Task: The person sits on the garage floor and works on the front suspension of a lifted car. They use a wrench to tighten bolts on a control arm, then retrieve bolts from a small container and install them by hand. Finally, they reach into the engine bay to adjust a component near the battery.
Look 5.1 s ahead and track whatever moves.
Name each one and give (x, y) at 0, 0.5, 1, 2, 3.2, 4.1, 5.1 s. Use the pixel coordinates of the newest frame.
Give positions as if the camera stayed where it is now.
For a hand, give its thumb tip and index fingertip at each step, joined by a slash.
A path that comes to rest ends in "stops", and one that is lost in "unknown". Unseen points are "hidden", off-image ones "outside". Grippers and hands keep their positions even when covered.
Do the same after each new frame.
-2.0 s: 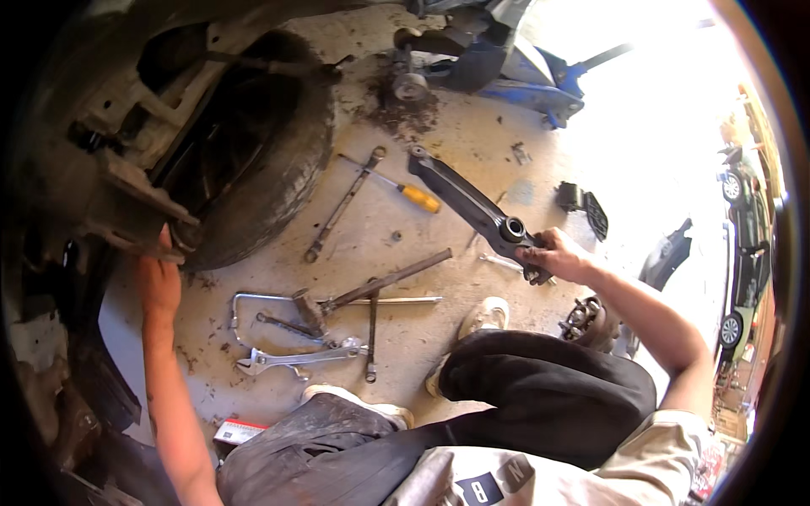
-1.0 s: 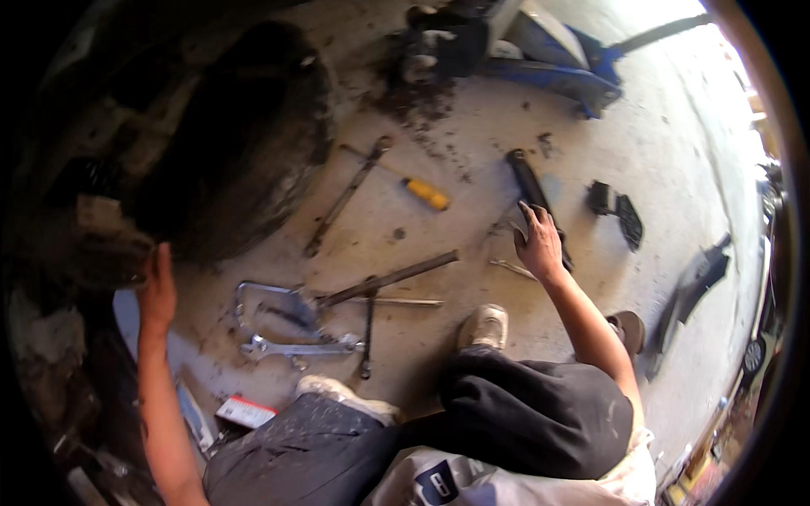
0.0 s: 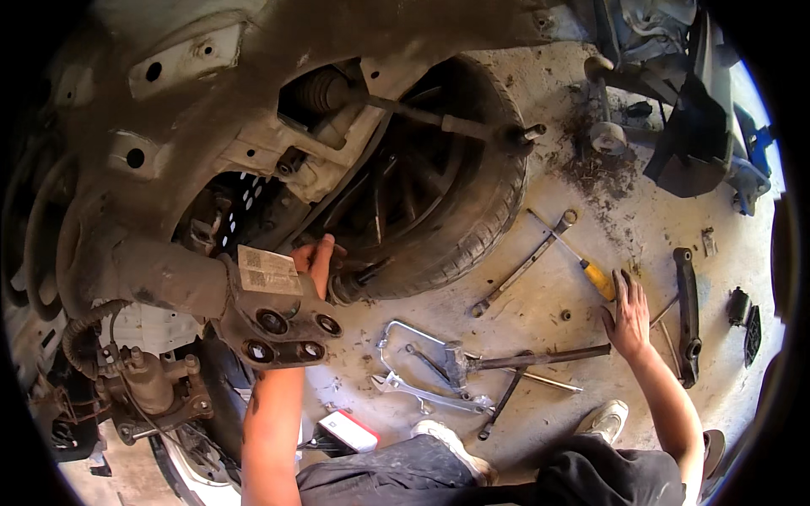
silver adjustable wrench: (430, 396) (430, 396) (430, 396) (430, 396) (414, 396) (477, 388) (356, 219)
left hand: (327, 237)/(335, 255) (329, 245)/(336, 256) (327, 247)/(336, 256) (325, 236)/(333, 242) (347, 249)/(335, 234) (338, 235)/(337, 242) (343, 228)/(345, 236)
right hand: (610, 314)/(619, 270) (599, 289)/(602, 261) (599, 290)/(602, 264) (550, 379)/(541, 360) (451, 401)/(445, 386) (526, 408)/(529, 376) (422, 238)/(414, 229)

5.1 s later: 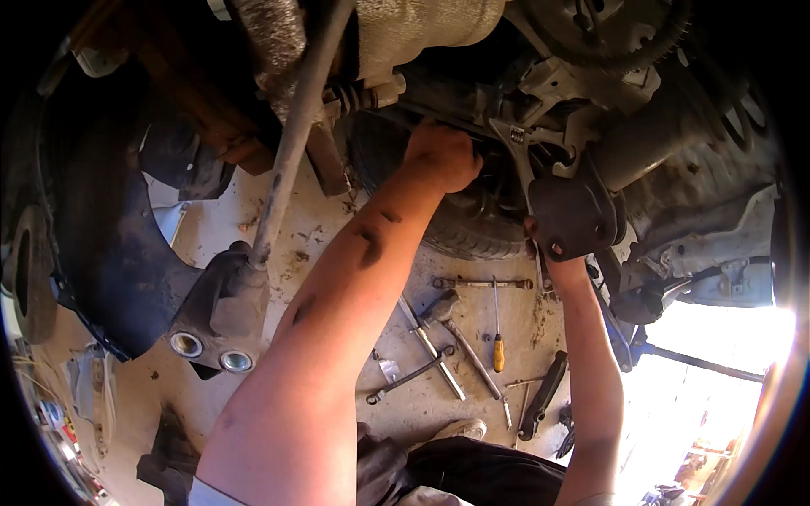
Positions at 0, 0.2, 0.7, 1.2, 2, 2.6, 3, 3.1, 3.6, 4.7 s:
silver adjustable wrench: (524, 175) (520, 172) (520, 171) (531, 160) (532, 156) (539, 148) (542, 149) (540, 149) (524, 161) (494, 174)
left hand: (477, 156)/(451, 155) (477, 158)/(451, 156) (479, 159)/(452, 155) (477, 158)/(449, 158) (487, 167)/(449, 168) (512, 213)/(461, 200) (499, 224)/(461, 198) (498, 225)/(461, 196) (497, 222)/(462, 194) (466, 190)/(462, 185)
right hand: (529, 223)/(532, 214) (527, 220)/(527, 207) (522, 215)/(526, 203) (540, 206)/(531, 191) (531, 212)/(541, 191) (552, 209)/(566, 187) (552, 207)/(561, 188) (551, 207)/(559, 189) (551, 236)/(561, 223) (492, 194)/(469, 213)

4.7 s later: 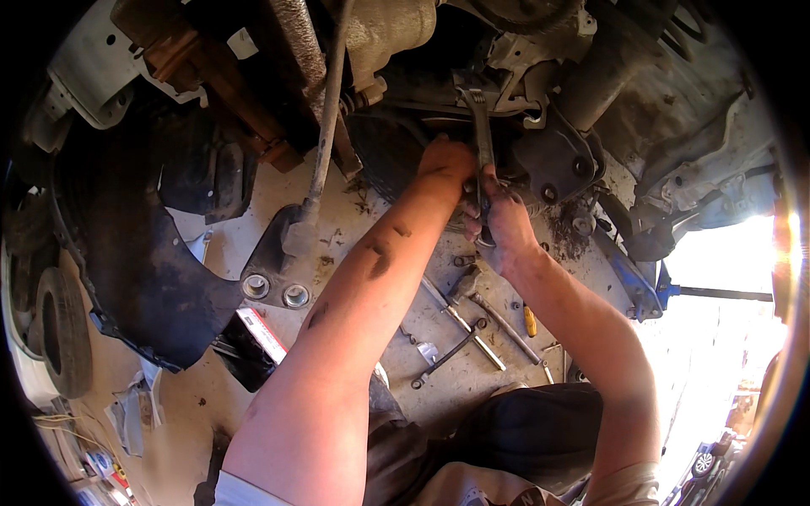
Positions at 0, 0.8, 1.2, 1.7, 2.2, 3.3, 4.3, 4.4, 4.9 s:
silver adjustable wrench: (483, 145) (485, 142) (478, 137) (479, 133) (468, 130) (485, 131) (475, 130) (476, 129) (478, 123)
left hand: (467, 169)/(462, 165) (451, 187)/(465, 171) (467, 137)/(466, 154) (450, 130)/(459, 155) (447, 142)/(453, 156) (473, 134)/(482, 167) (465, 154)/(471, 167) (462, 153)/(467, 163) (472, 128)/(483, 167)
right hand: (487, 164)/(471, 185) (485, 155)/(466, 176) (479, 142)/(461, 162) (474, 143)/(458, 162) (462, 136)/(446, 151) (474, 154)/(473, 175) (474, 149)/(462, 169) (473, 146)/(460, 165) (483, 156)/(458, 168)

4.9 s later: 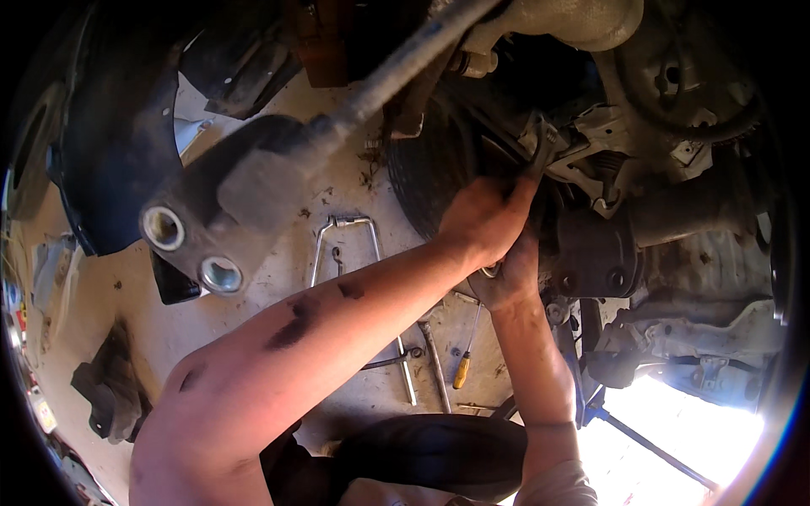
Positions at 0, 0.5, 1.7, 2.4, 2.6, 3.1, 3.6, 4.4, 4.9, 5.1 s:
silver adjustable wrench: (534, 171) (522, 169) (525, 163) (428, 333) (409, 354) (378, 370) stops
left hand: (528, 172)/(512, 213) (497, 119)/(487, 165) (527, 165)/(494, 190) (406, 247)/(384, 222) (451, 183)/(441, 161) (494, 186)/(489, 166) (502, 177)/(470, 159) (505, 197)/(475, 190) (490, 190)/(472, 186) (488, 188)/(471, 181)
right hand: (517, 204)/(488, 200) (508, 164)/(481, 174) (488, 189)/(465, 199) (424, 366)/(434, 381) (415, 391)/(422, 396) (397, 403)/(402, 397) (397, 402)/(411, 381) stops

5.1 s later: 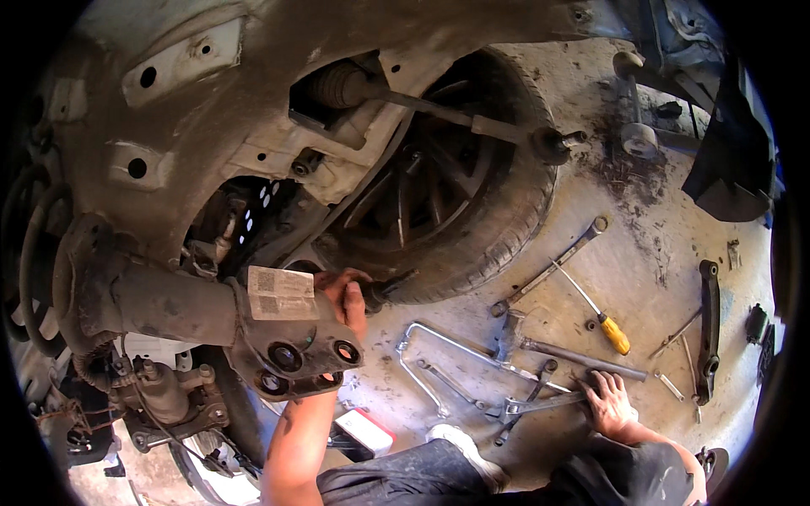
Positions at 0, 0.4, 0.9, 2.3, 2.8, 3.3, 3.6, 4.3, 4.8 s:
black metal control arm: (709, 331) (709, 331) (709, 331) (709, 331) (709, 331) (709, 331) (709, 331) (640, 321) (550, 351)
yellow-handled screwdriver: (602, 318) (602, 318) (602, 318) (602, 318) (636, 330) (693, 423) (689, 432) (692, 388) (722, 387)
left hand: (352, 284)/(356, 281) (345, 280)/(353, 274) (348, 279)/(354, 273) (332, 257)/(341, 253) (341, 274)/(325, 247) (642, 315)/(673, 286) (701, 323)/(713, 310) (637, 311)/(620, 331) (552, 366)/(548, 364)
right hand: (586, 408)/(581, 382) (586, 407)/(582, 381) (584, 402)/(585, 380) (608, 370)/(612, 343) (633, 350)/(643, 331) (679, 428)/(681, 426) (670, 440)/(677, 436) (676, 410)/(694, 391) unknown

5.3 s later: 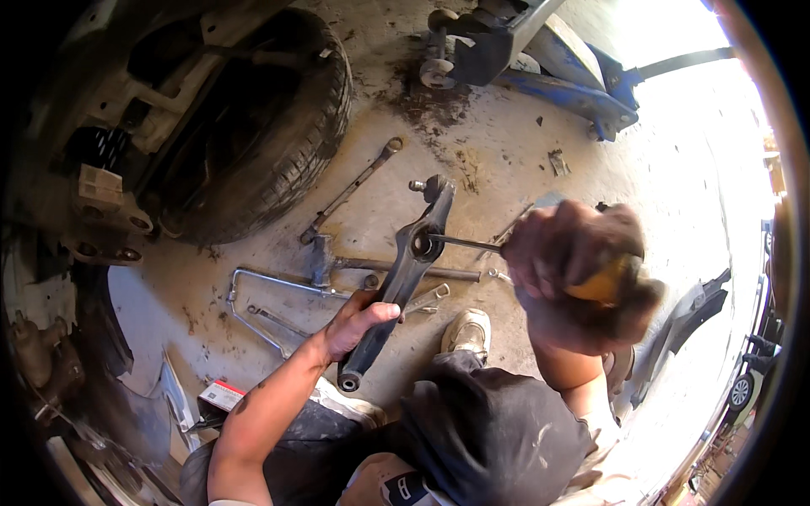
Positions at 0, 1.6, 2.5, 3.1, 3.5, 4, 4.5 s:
black metal control arm: (399, 281) (476, 263) (584, 258) stops
yellow-handled screwdriver: (532, 256) (564, 313) stops
round black rubber bushing: hidden hidden hidden hidden (412, 150) (341, 194) (272, 168)
left hand: (395, 306)/(401, 315) (454, 288)/(459, 241) (277, 317)/(280, 283) (256, 370)/(244, 341) (249, 340)/(239, 310) (259, 310)/(250, 275) (259, 312)/(249, 278)
right hand: (689, 312)/(610, 275) (486, 268)/(482, 240) (475, 181)/(485, 157) (426, 95)/(439, 80) (439, 146)/(402, 127) (326, 226)/(337, 195) (240, 173)/(255, 165)

